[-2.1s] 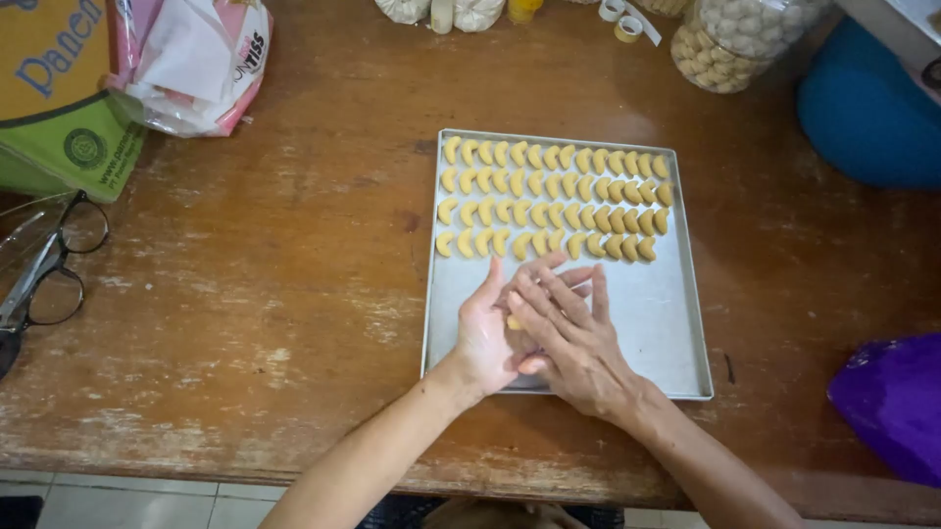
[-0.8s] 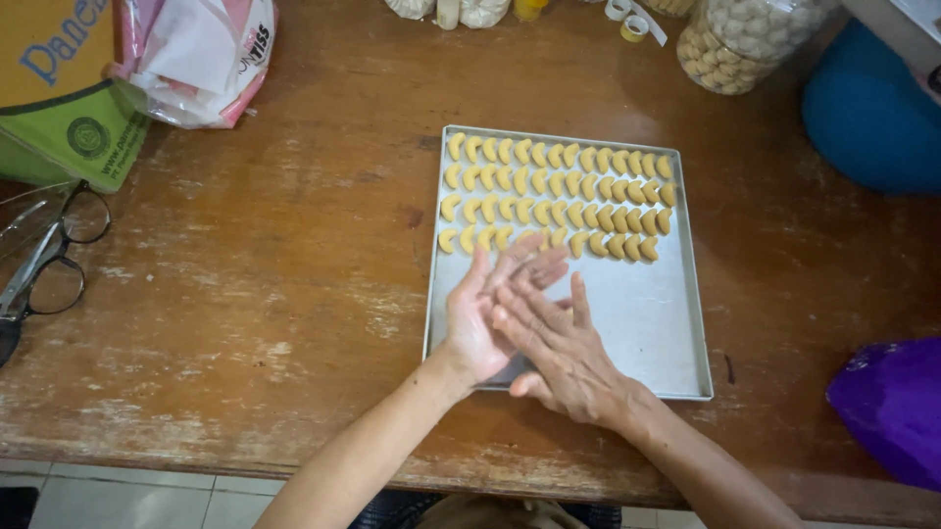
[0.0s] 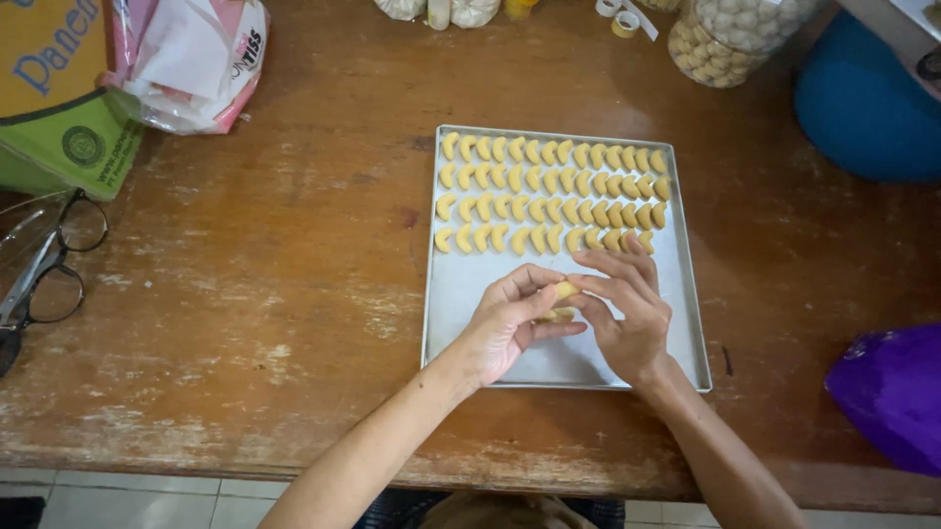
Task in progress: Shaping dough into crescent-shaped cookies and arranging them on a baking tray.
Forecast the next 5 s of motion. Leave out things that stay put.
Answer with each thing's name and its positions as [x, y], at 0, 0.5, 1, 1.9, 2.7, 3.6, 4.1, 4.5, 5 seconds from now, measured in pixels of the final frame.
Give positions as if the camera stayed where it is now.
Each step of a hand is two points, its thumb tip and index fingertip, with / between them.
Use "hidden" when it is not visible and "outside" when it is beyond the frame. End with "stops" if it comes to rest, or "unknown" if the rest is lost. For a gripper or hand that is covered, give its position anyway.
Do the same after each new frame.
small yellow crescent dough piece: [563, 289] [644, 241] [661, 245] stops
left hand: [560, 287]/[567, 280] [552, 285]/[563, 265] [543, 281]/[563, 270] [545, 278]/[554, 261] [542, 277]/[547, 256] [533, 276]/[542, 256] [532, 277]/[543, 259] [539, 286]/[549, 267] [550, 316]/[545, 307]
right hand: [564, 295]/[570, 279] [658, 240]/[664, 232] [672, 248]/[666, 237] [577, 286]/[576, 280] [555, 315]/[555, 305] [555, 335]/[554, 308] [554, 338]/[552, 310] [555, 335]/[549, 309] [561, 315]/[557, 302]

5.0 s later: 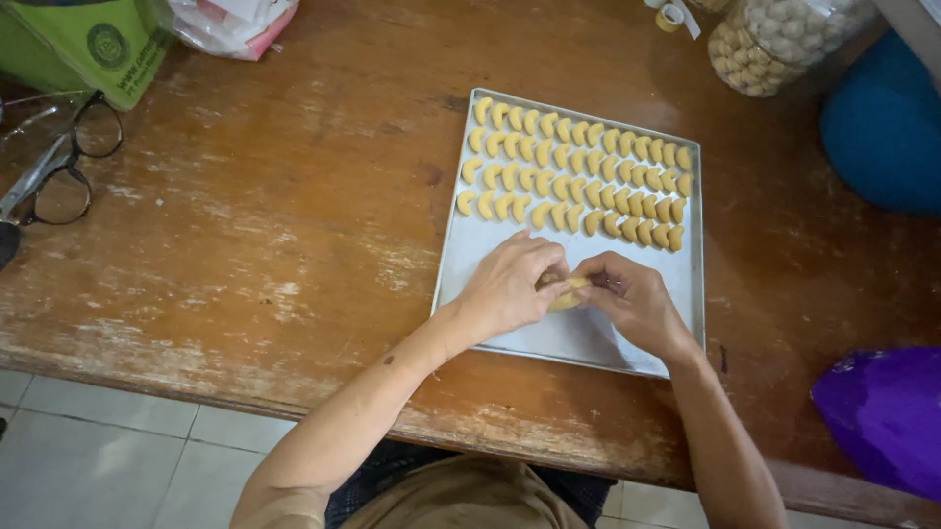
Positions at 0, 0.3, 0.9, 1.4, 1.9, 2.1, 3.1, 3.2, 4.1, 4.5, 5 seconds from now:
small yellow crescent dough piece: hidden [587, 284] [604, 269] [576, 260] [572, 248] [581, 265] [522, 278] [516, 279] [514, 287] hidden hidden
left hand: [565, 288]/[561, 279] [563, 287]/[556, 282] [560, 279]/[563, 281] [565, 253]/[575, 233] [575, 262]/[575, 229] [575, 254]/[576, 259] [488, 189]/[549, 185] [499, 203]/[570, 206] [469, 174]/[550, 167] [487, 190]/[558, 182] [495, 189]/[570, 184]
right hand: [577, 288]/[573, 276] [581, 286]/[578, 274] [595, 287]/[598, 254] [573, 270]/[580, 244] [576, 263]/[583, 231] [569, 268]/[579, 244] [508, 374]/[498, 277] [512, 345]/[511, 253] [520, 373]/[506, 298] [520, 352]/[511, 268] [524, 361]/[513, 273]

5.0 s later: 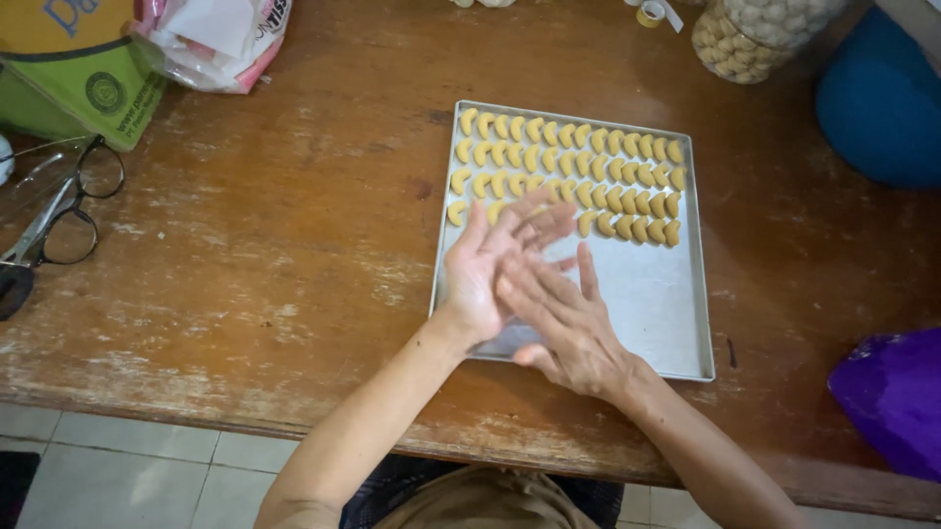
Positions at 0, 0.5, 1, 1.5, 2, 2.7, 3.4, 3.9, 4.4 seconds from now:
small yellow crescent dough piece: hidden hidden [506, 286] [540, 273] [559, 256] [496, 259] [457, 252] stops
left hand: [473, 198]/[549, 187] [457, 195]/[528, 182] [482, 208]/[551, 198] [518, 219]/[562, 218] [553, 249]/[555, 245] [458, 180]/[474, 179] [450, 184]/[466, 181] [466, 188]/[485, 187] [472, 190]/[491, 190]
right hand: [512, 366]/[497, 279] [504, 375]/[484, 285] [514, 349]/[506, 254] [541, 281]/[548, 264] [551, 278]/[565, 244] [504, 257]/[502, 245] [477, 248]/[470, 228] [563, 276]/[558, 267] [552, 284]/[553, 278]

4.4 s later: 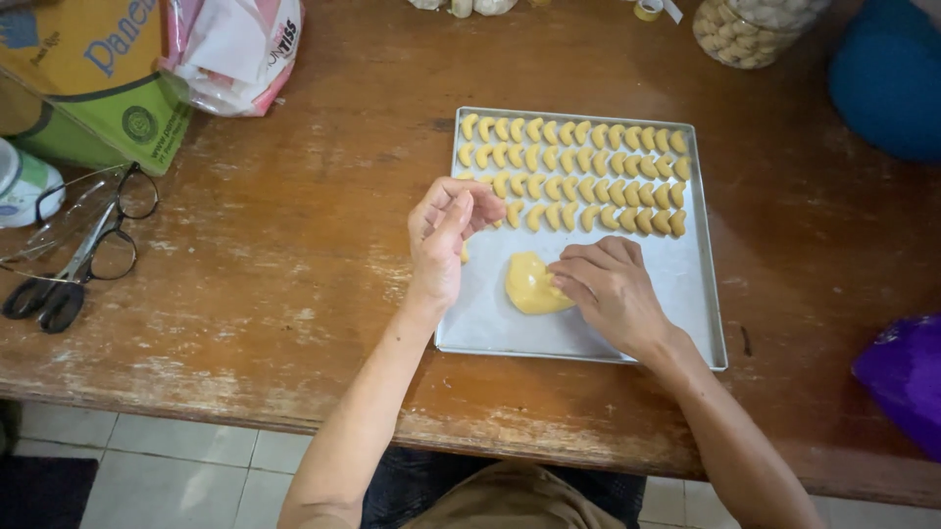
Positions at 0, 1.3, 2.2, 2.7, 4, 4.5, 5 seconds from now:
small yellow crescent dough piece: hidden hidden hidden hidden hidden [584, 270] [557, 258]
left hand: [467, 191]/[486, 190] [475, 194]/[490, 196] [486, 198]/[497, 199] [492, 200]/[502, 199] [559, 288]/[558, 279] [551, 286]/[550, 282] [562, 263]/[560, 246]
right hand: [555, 279]/[556, 273] [555, 285]/[557, 282] [562, 308]/[561, 280] [558, 305]/[560, 281] [568, 285]/[559, 278] [580, 272]/[576, 263] [565, 269]/[568, 252]

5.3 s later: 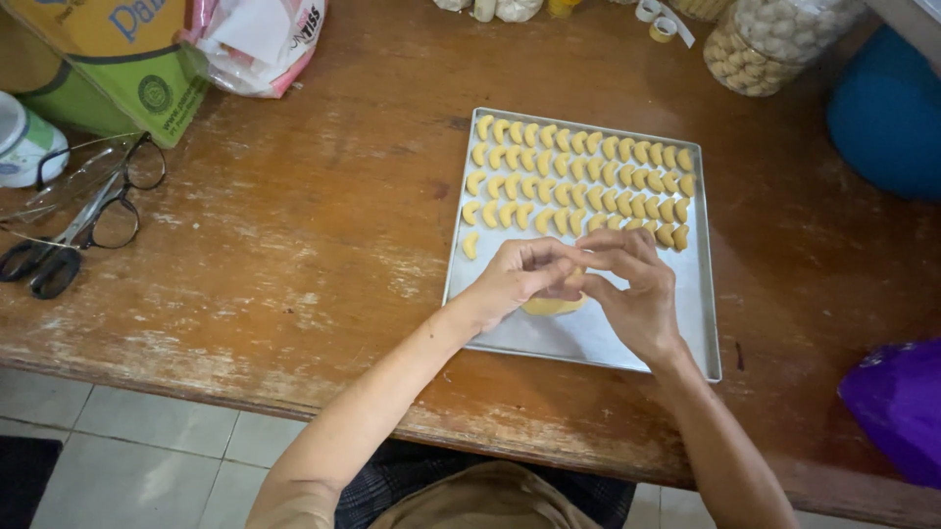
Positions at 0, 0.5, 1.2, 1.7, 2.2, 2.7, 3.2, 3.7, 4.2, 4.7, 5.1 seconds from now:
small yellow crescent dough piece: [575, 275] [584, 263] [535, 272] [502, 278] [503, 275] [505, 272] [506, 270] [519, 268] [531, 267] [542, 265] [565, 253]
left hand: [578, 262]/[590, 255] [579, 258]/[589, 264] [483, 194]/[562, 194] [454, 187]/[533, 175] [489, 201]/[564, 200] [465, 190]/[540, 178] [474, 195]/[552, 185] [474, 196]/[550, 187] [475, 197]/[548, 188] [523, 215]/[565, 214] [554, 241]/[558, 239]
right hand: [568, 278]/[572, 252] [580, 269]/[583, 248] [511, 327]/[508, 252] [510, 363]/[499, 286] [510, 332]/[507, 251] [504, 359]/[492, 277] [512, 355]/[502, 266] [506, 350]/[497, 258] [515, 347]/[499, 270] [548, 275]/[555, 258] [572, 264]/[584, 226]

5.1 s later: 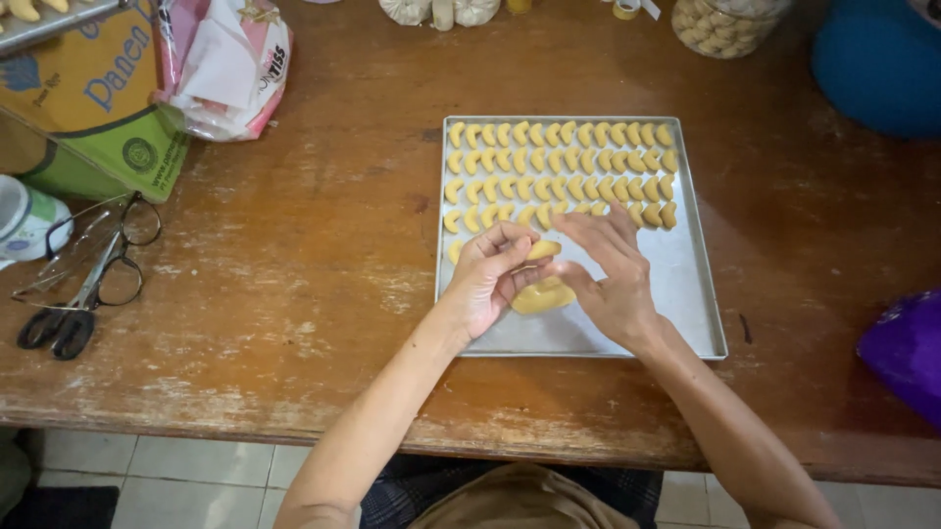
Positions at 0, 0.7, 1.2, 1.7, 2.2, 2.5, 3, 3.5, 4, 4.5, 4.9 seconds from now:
small yellow crescent dough piece: [543, 250] [542, 264] [524, 236] [547, 254] [559, 254] [557, 237] [464, 249] [464, 248] [461, 247] hidden hidden
left hand: [530, 240]/[535, 237] [553, 260]/[546, 235] [519, 224]/[527, 223] [545, 253]/[541, 215] [548, 257]/[552, 247] [530, 233]/[538, 218] [431, 179]/[442, 172] [444, 188]/[452, 180] [460, 199]/[468, 193] [481, 220]/[489, 213] [483, 221]/[492, 214]
right hand: [547, 261]/[554, 222] [545, 267]/[546, 260] [550, 280]/[548, 268] [548, 262]/[551, 235] [555, 256]/[557, 238] [556, 245]/[562, 220] [468, 258]/[468, 240] [477, 249]/[475, 238] [535, 292]/[535, 266] [546, 284]/[538, 273] [542, 285]/[535, 275]

